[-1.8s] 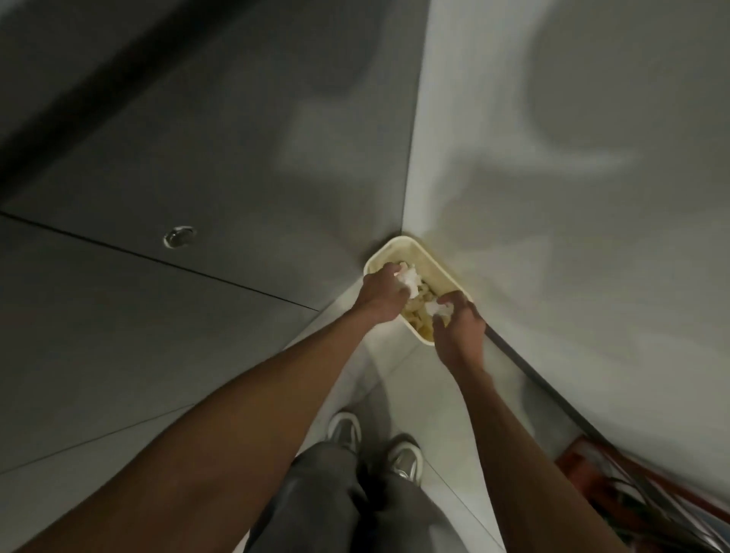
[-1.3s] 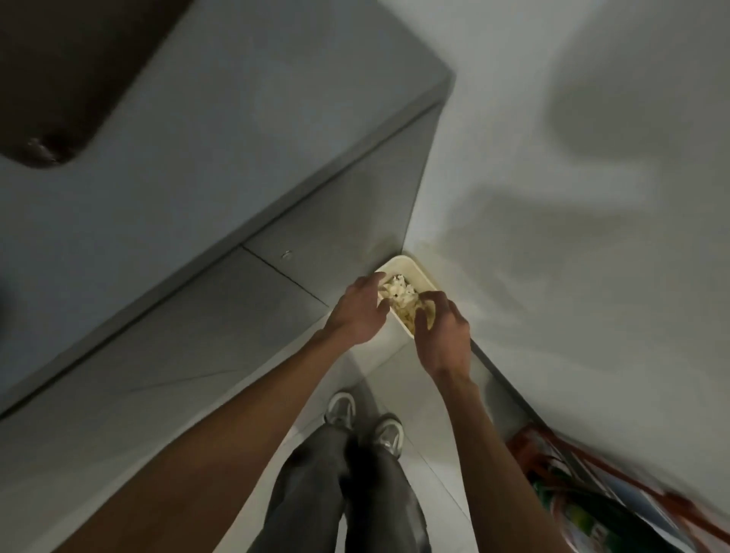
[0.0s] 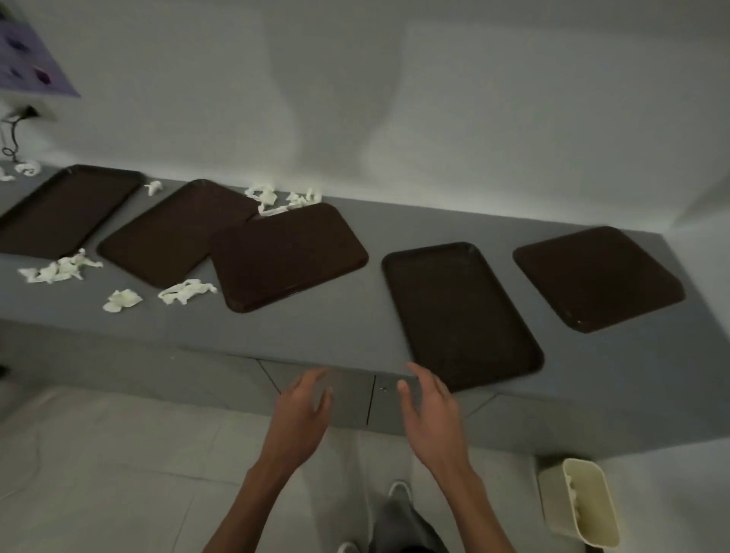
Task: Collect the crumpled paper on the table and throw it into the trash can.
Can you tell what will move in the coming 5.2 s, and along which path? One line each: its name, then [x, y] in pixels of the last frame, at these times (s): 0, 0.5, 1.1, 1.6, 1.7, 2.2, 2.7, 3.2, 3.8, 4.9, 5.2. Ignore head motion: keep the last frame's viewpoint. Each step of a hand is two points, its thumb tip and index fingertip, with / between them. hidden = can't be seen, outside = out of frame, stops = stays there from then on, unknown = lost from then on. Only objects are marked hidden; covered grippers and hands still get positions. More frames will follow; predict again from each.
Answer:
long twisted white paper: [262, 197] [262, 197] [262, 197] [262, 197] [263, 196] [254, 188] [233, 190] [238, 205] [239, 213] [178, 219] [171, 212]
small crumpled white paper: hidden hidden hidden hidden hidden hidden hidden [241, 181] [241, 181] [241, 181] [250, 193]
left hand: [329, 393]/[328, 373] [253, 300]/[256, 291] [233, 236]/[240, 231] [256, 209]/[266, 200] [256, 211]/[270, 201] [257, 192]/[257, 193] [216, 156]/[220, 146] [199, 166]/[200, 153] [210, 194]/[211, 184] [187, 183]/[174, 184] [180, 181]/[172, 184]
right hand: [404, 384]/[408, 367] [316, 295]/[320, 286] [267, 246]/[274, 238] [263, 249]/[274, 243] [264, 250]/[275, 243] [264, 242]/[272, 236] [228, 161]/[214, 174] [255, 189]/[258, 197] [230, 191]/[235, 194] [261, 198]/[253, 180] [263, 203]/[263, 200]

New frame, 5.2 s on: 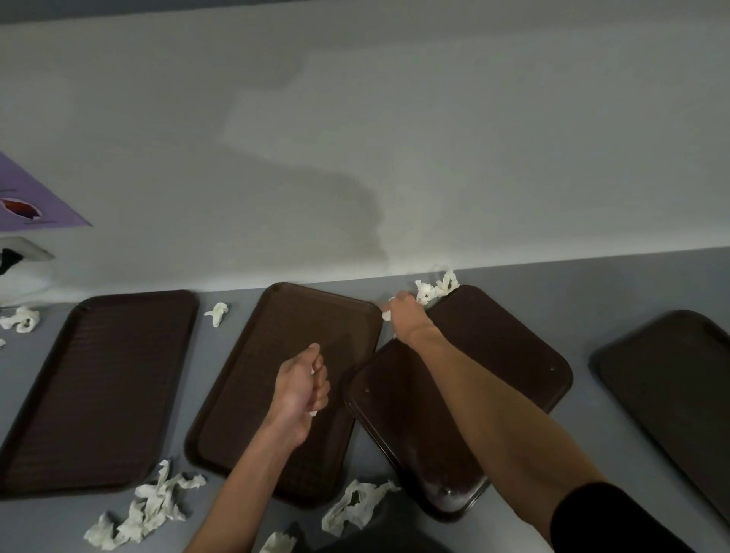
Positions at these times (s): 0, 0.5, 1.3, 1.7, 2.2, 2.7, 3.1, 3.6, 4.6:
long twisted white paper: [313, 399] [332, 403] [729, 545] outside outside outside outside outside hidden
small crumpled white paper: [388, 314] [405, 321] outside outside outside outside outside outside hidden
left hand: [316, 349]/[319, 368] [341, 351]/[340, 364] [729, 542]/outside outside outside outside outside outside outside
right hand: [397, 314]/[389, 305] [410, 317]/[406, 314] outside outside outside outside outside outside outside

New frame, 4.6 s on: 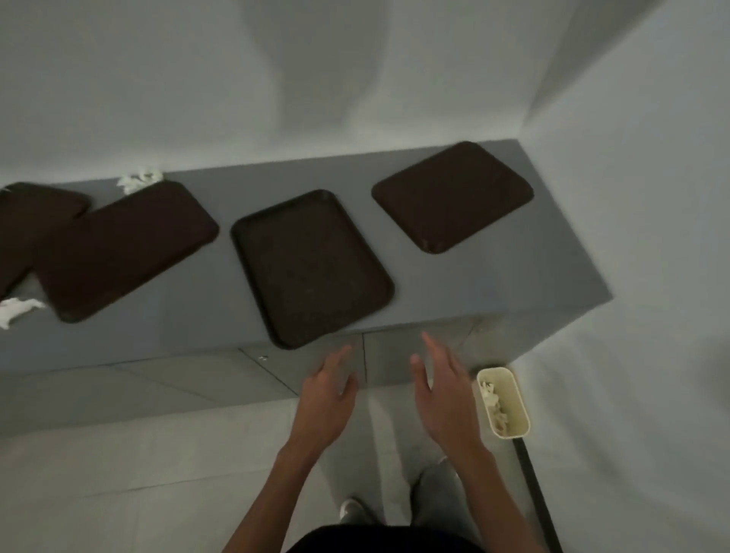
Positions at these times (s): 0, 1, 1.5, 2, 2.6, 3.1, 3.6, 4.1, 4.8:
small crumpled white paper: [130, 184] [130, 184] [130, 184] [131, 185] [134, 195] [111, 201] hidden hidden [167, 220]
crumpled white paper: [151, 178] [151, 178] [151, 178] [151, 178] [151, 178] [151, 178] [151, 178] [151, 181] [113, 187]
left hand: [354, 376]/[349, 350] [126, 274]/[126, 266] [80, 231]/[86, 225] [100, 182]/[105, 175] [106, 186]/[115, 182] [74, 186]/[73, 179] [94, 183]/[102, 177] [122, 181]/[153, 168] [98, 178]/[104, 189]
right hand: [418, 358]/[425, 334] [206, 227]/[210, 216] [145, 225]/[162, 210] [136, 226]/[154, 207] [139, 224]/[158, 206] [98, 180]/[94, 183] [128, 191]/[130, 204] [137, 221]/[149, 214] [137, 211]/[143, 209]

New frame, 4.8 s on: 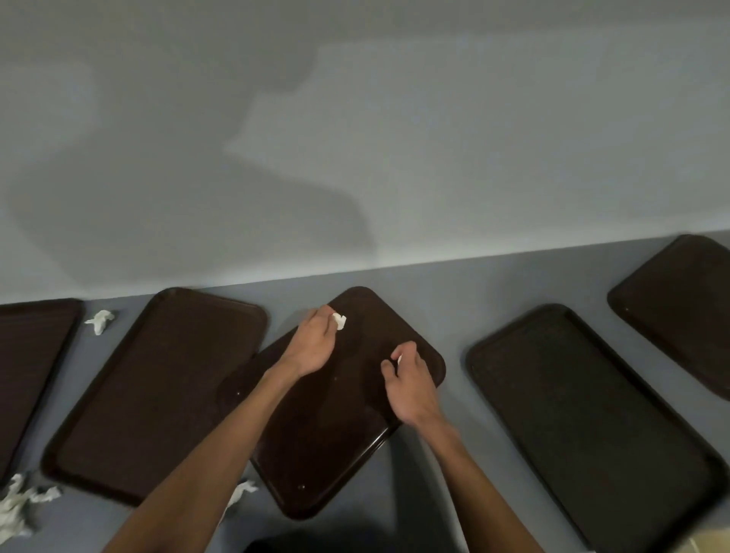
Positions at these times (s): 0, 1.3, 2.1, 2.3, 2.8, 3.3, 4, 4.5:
small crumpled white paper: [399, 360] outside outside outside outside outside hidden hidden
crumpled white paper: [339, 322] hidden outside outside outside outside hidden hidden
left hand: [332, 317]/[335, 328] outside outside outside outside outside outside outside
right hand: [386, 362]/[393, 360] outside outside outside outside outside outside outside

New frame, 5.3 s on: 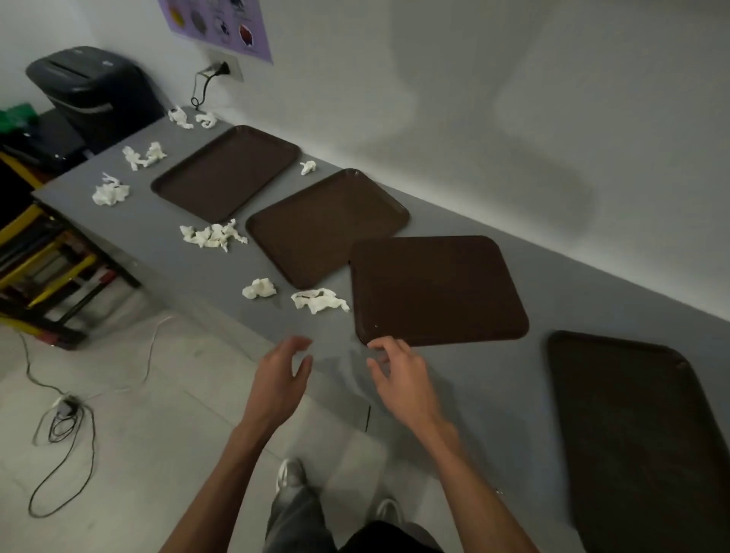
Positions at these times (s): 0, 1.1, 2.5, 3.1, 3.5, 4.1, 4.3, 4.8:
long crumpled white paper: [318, 300] [299, 291] hidden [217, 269] [287, 303] [479, 502] outside outside
white paper wad: [259, 288] [259, 288] [259, 288] [267, 302] [328, 335] outside outside outside
left hand: [308, 358]/[310, 344] [286, 279]/[297, 275] [215, 236]/[220, 261] [215, 271]/[226, 273] [286, 308]/[293, 305] [480, 510]/[503, 492] outside outside
right hand: [370, 360]/[370, 347] [304, 293]/[299, 286] [248, 271]/[249, 260] [264, 298]/[265, 296] [324, 334]/[328, 333] outside outside outside

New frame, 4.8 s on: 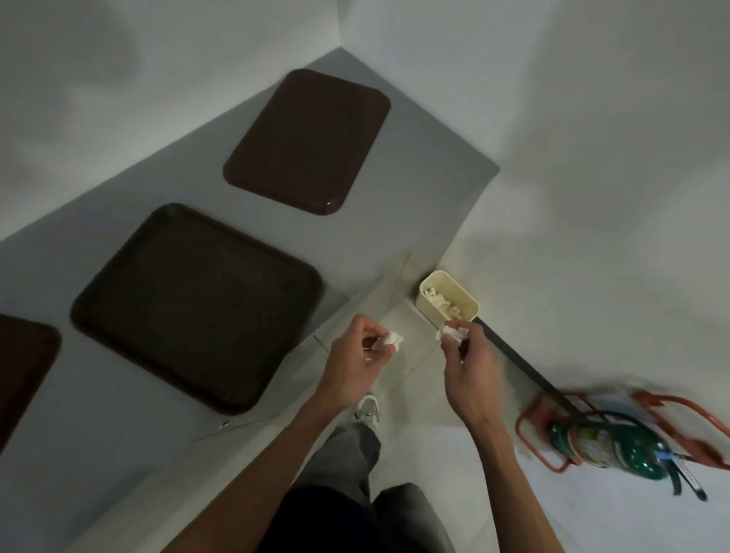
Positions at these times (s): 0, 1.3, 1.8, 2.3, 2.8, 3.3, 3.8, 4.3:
long crumpled white paper: [390, 340] [457, 281] [466, 270] hidden hidden hidden hidden hidden
white paper wad: [453, 334] [475, 297] [481, 281] hidden hidden hidden hidden hidden
left hand: [395, 345]/[382, 336] [459, 285]/[451, 284] [452, 292]/[434, 280] [419, 351]/[388, 332] outside outside outside outside
right hand: [450, 334]/[447, 328] [472, 303]/[474, 293] [489, 287]/[488, 277] [449, 326]/[445, 296] [297, 544]/[284, 445] outside outside outside

